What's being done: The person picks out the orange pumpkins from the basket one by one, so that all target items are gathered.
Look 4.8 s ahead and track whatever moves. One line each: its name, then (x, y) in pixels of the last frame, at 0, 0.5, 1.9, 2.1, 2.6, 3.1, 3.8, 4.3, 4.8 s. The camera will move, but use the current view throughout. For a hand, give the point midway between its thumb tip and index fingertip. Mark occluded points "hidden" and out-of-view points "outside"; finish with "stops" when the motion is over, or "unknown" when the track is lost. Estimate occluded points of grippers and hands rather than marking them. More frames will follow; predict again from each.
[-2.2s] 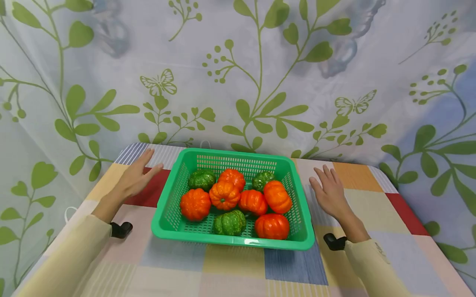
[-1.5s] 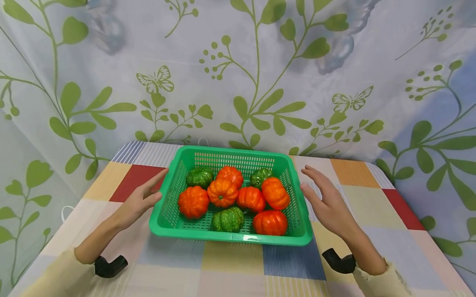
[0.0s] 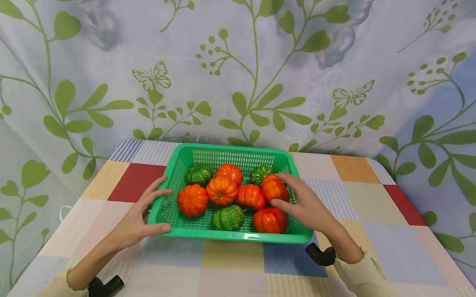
orange toy pumpkin: (275, 191) (275, 190) (275, 190) (275, 190) (275, 189) (277, 191) (281, 190) (290, 190) (301, 189)
right hand: (277, 189) (278, 191) (276, 193) (276, 193) (277, 189) (279, 190) (284, 188) (292, 189) (305, 188)

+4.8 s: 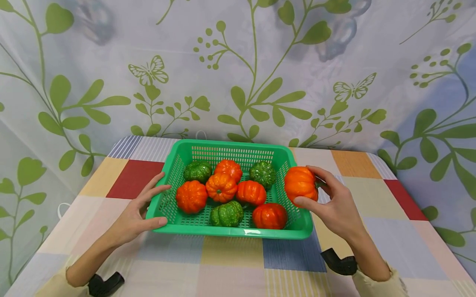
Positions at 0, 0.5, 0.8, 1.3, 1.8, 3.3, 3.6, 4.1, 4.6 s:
orange toy pumpkin: (300, 186) (313, 185) (318, 185) (324, 188) (325, 187) (322, 189) stops
right hand: (305, 184) (316, 186) (319, 186) (327, 185) (327, 185) (326, 184) (324, 184) (330, 189) (319, 195)

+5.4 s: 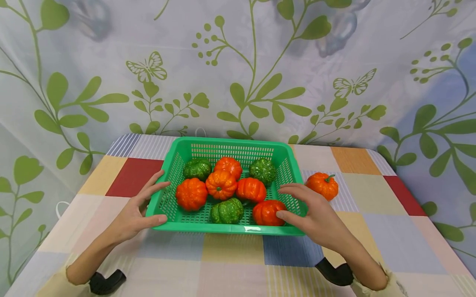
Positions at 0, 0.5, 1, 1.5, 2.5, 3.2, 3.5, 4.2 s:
orange toy pumpkin: (269, 214) (269, 214) (265, 214) (264, 214) (259, 208) (265, 199) (268, 196) (277, 195)
right hand: (280, 204) (265, 209) (265, 210) (264, 212) (269, 204) (275, 197) (279, 195) (289, 195)

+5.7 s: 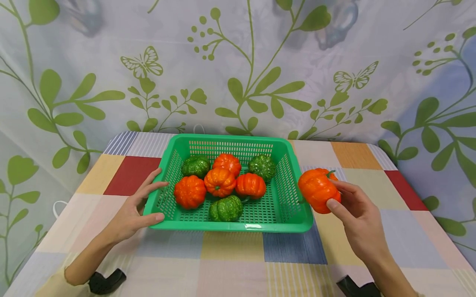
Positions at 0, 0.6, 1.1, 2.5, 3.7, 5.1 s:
orange toy pumpkin: (319, 191) (330, 198) (337, 201) (357, 198) (357, 187) (354, 188)
right hand: (335, 192) (342, 193) (349, 197) (367, 195) (367, 188) (362, 186)

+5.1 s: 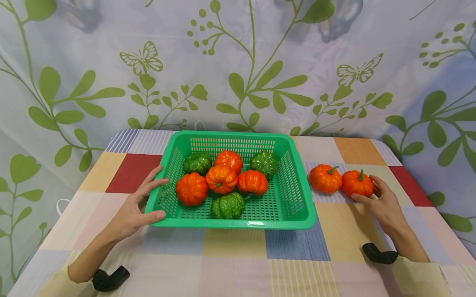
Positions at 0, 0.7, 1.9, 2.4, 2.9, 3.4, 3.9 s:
right hand: (366, 183) (371, 181) (285, 186) (261, 186) (253, 180) (254, 183) (255, 186)

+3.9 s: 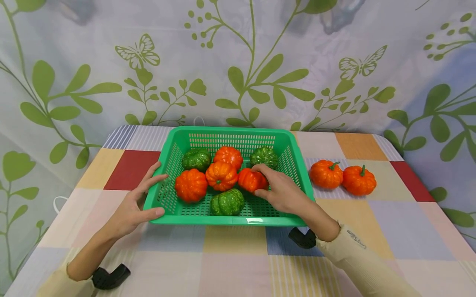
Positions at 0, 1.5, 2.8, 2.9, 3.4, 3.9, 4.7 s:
orange toy pumpkin: (253, 181) (255, 179) (255, 176) (256, 175) (262, 175) (273, 180) (289, 184)
right hand: (255, 182) (258, 179) (263, 173) (264, 172) (271, 171) (283, 173) (303, 176)

